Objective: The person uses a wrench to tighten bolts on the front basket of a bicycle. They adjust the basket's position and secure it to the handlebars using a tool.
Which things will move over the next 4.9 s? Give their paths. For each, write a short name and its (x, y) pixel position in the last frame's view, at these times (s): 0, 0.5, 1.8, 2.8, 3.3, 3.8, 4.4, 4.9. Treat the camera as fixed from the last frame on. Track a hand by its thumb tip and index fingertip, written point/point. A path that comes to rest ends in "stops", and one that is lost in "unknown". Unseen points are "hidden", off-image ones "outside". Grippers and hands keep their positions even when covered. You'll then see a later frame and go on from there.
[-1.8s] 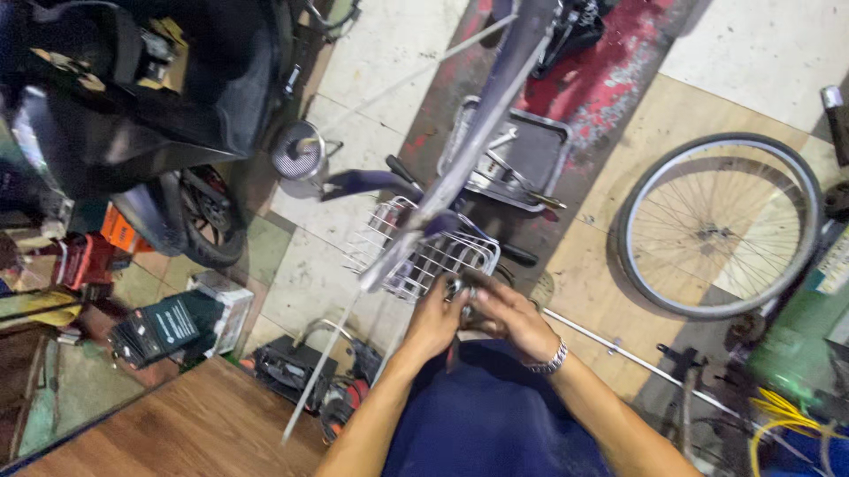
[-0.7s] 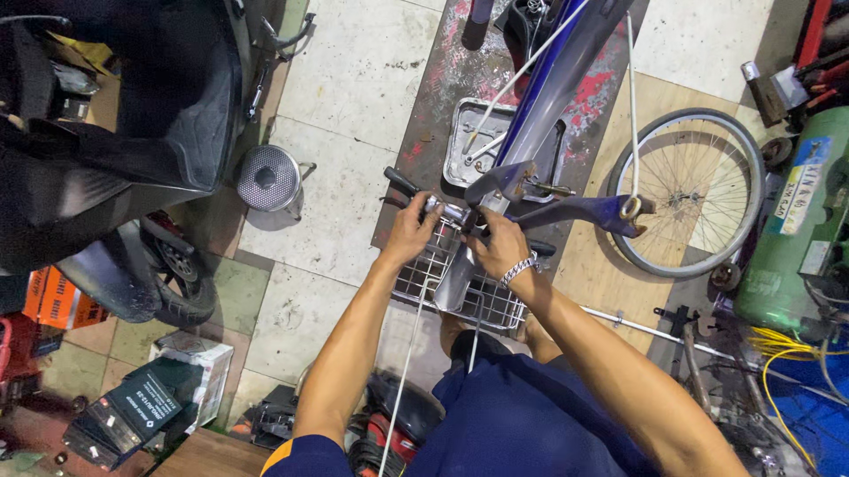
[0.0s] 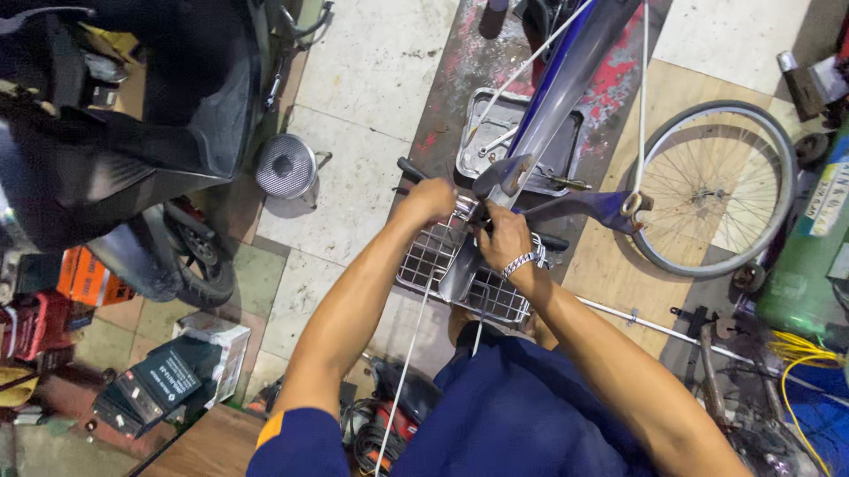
chrome ratchet wrench with dark red handle: (475, 220) (477, 220) (504, 225) (533, 247) (531, 242) (527, 242) stops
small metal bolt: hidden hidden hidden hidden hidden hidden (471, 231) (491, 240)
left hand: (455, 193)/(441, 203) (446, 216)/(448, 193) (475, 208)/(468, 220) (502, 221)/(496, 227) (499, 220)/(492, 236) (495, 221)/(489, 235) (471, 234)/(470, 230) (491, 247)/(491, 231)
right hand: (478, 225)/(483, 199) (476, 232)/(485, 204) (491, 232)/(492, 231) (515, 239)/(508, 246) (511, 236)/(505, 242) stops

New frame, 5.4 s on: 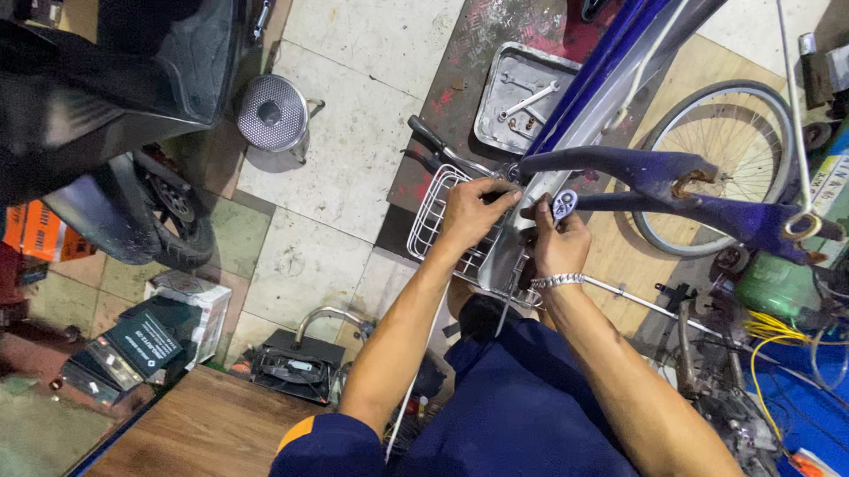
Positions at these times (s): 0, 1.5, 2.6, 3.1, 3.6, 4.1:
chrome ratchet wrench with dark red handle: (562, 209) (466, 225) (395, 197) (481, 188) (587, 182) (604, 171)
small metal bolt: (512, 193) (436, 226) (333, 235) (452, 204) (553, 177) (567, 167)
left hand: (517, 196)/(513, 186) (443, 228)/(437, 221) (332, 230)/(333, 223) (448, 199)/(449, 202) (551, 175)/(547, 192) (577, 158)/(571, 178)
right hand: (542, 202)/(535, 210) (450, 228)/(449, 233) (395, 212)/(397, 214) (465, 210)/(464, 204) (568, 195)/(574, 183) (598, 179)/(601, 164)

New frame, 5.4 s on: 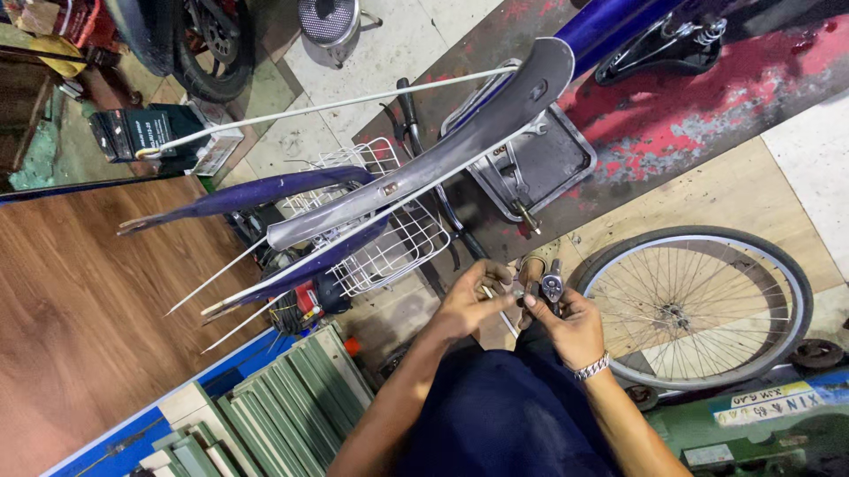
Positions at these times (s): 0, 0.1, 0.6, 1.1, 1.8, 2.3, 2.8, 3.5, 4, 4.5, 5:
chrome ratchet wrench with dark red handle: (552, 289) (551, 287) (561, 287) (515, 325) (403, 426) (334, 325) (334, 269) (235, 233) (249, 261) (261, 203) (323, 61)
left hand: (517, 295)/(512, 283) (518, 287)/(511, 283) (505, 212)/(507, 217) (477, 306)/(480, 316) (370, 435)/(383, 422) (208, 340)/(229, 335) (146, 319)/(148, 286) (282, 145)/(297, 131) (330, 176)/(345, 170) (298, 181)/(324, 169) outside
right hand: (529, 301)/(533, 296) (528, 298)/(532, 294) (552, 294)/(548, 294) (511, 335)/(511, 327) (389, 437)/(407, 431) (318, 332)/(329, 351) (315, 293)/(327, 287) (210, 224)/(220, 237) (233, 245)/(229, 250) (238, 197)/(251, 203) (322, 22)/(335, 65)

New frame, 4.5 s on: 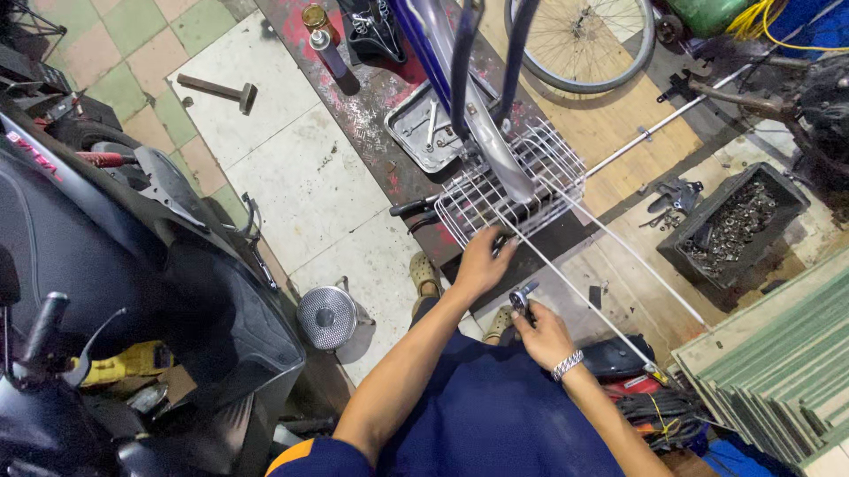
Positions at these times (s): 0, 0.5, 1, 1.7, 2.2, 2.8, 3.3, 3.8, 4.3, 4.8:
chrome ratchet wrench with dark red handle: (520, 302) (449, 199) (406, 186) (396, 177) (398, 183) (406, 184) (392, 190) (400, 199) (389, 203) (400, 179)
left hand: (515, 248)/(509, 237) (415, 174)/(412, 175) (385, 124)/(386, 132) (383, 127)/(388, 133) (387, 132)/(381, 144) (385, 130)/(390, 141) (386, 142)/(392, 138) (410, 156)/(412, 166) (392, 135)/(394, 127) (395, 128)/(402, 126)
right hand: (512, 315)/(517, 315) (432, 189)/(451, 199) (410, 173)/(414, 177) (391, 169)/(385, 174) (393, 172)/(389, 183) (412, 176)/(407, 177) (386, 186)/(393, 184) (414, 172)/(404, 178) (421, 158)/(409, 164) (418, 155)/(415, 169)

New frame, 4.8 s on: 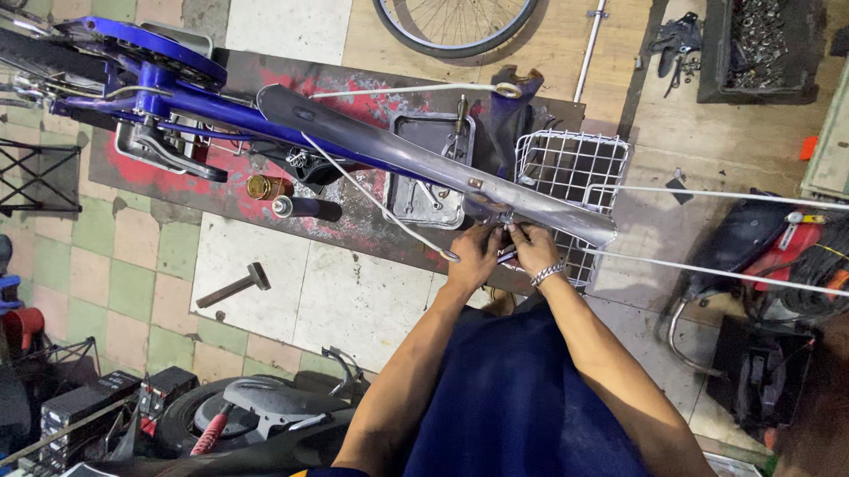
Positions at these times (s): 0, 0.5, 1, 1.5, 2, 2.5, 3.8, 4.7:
chrome ratchet wrench with dark red handle: (511, 256) (515, 257) (513, 255) (517, 252) (517, 260) (527, 280) (597, 201) (596, 200)
left hand: (496, 233)/(496, 224) (497, 232)/(494, 235) (496, 229)/(494, 233) (495, 234)/(495, 225) (493, 236)/(489, 226) (507, 265)/(506, 248) (501, 219)/(510, 216) (493, 228)/(493, 218)
right hand: (511, 226)/(512, 236) (514, 236)/(512, 231) (509, 230)/(509, 237) (524, 222)/(527, 224) (523, 224)/(515, 231) (510, 242)/(512, 256) (500, 227)/(516, 201) (503, 229)/(515, 210)

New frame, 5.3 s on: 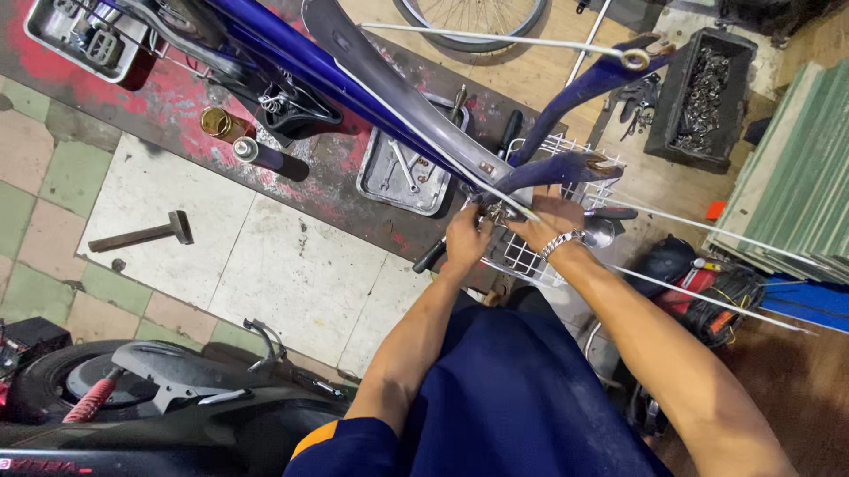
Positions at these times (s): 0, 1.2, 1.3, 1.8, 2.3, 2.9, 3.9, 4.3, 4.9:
chrome ratchet wrench with dark red handle: (601, 213) (607, 250) (560, 256) (519, 264) (523, 246) (614, 217) (575, 284) (554, 318) (527, 294)
left hand: (489, 219)/(482, 210) (480, 226)/(481, 231) (486, 230)/(486, 229) (499, 218)/(497, 219) (508, 219)/(503, 222) (502, 222)/(500, 225) (421, 196)/(438, 202) (417, 200)/(427, 206) (504, 241)/(500, 221)
right hand: (507, 222)/(523, 204) (523, 241)/(549, 204) (529, 256)/(545, 232) (511, 245)/(507, 231) (510, 244)/(515, 226) (509, 229)/(538, 210) (553, 274)/(570, 263) (541, 297)/(551, 287) (524, 269)/(531, 254)

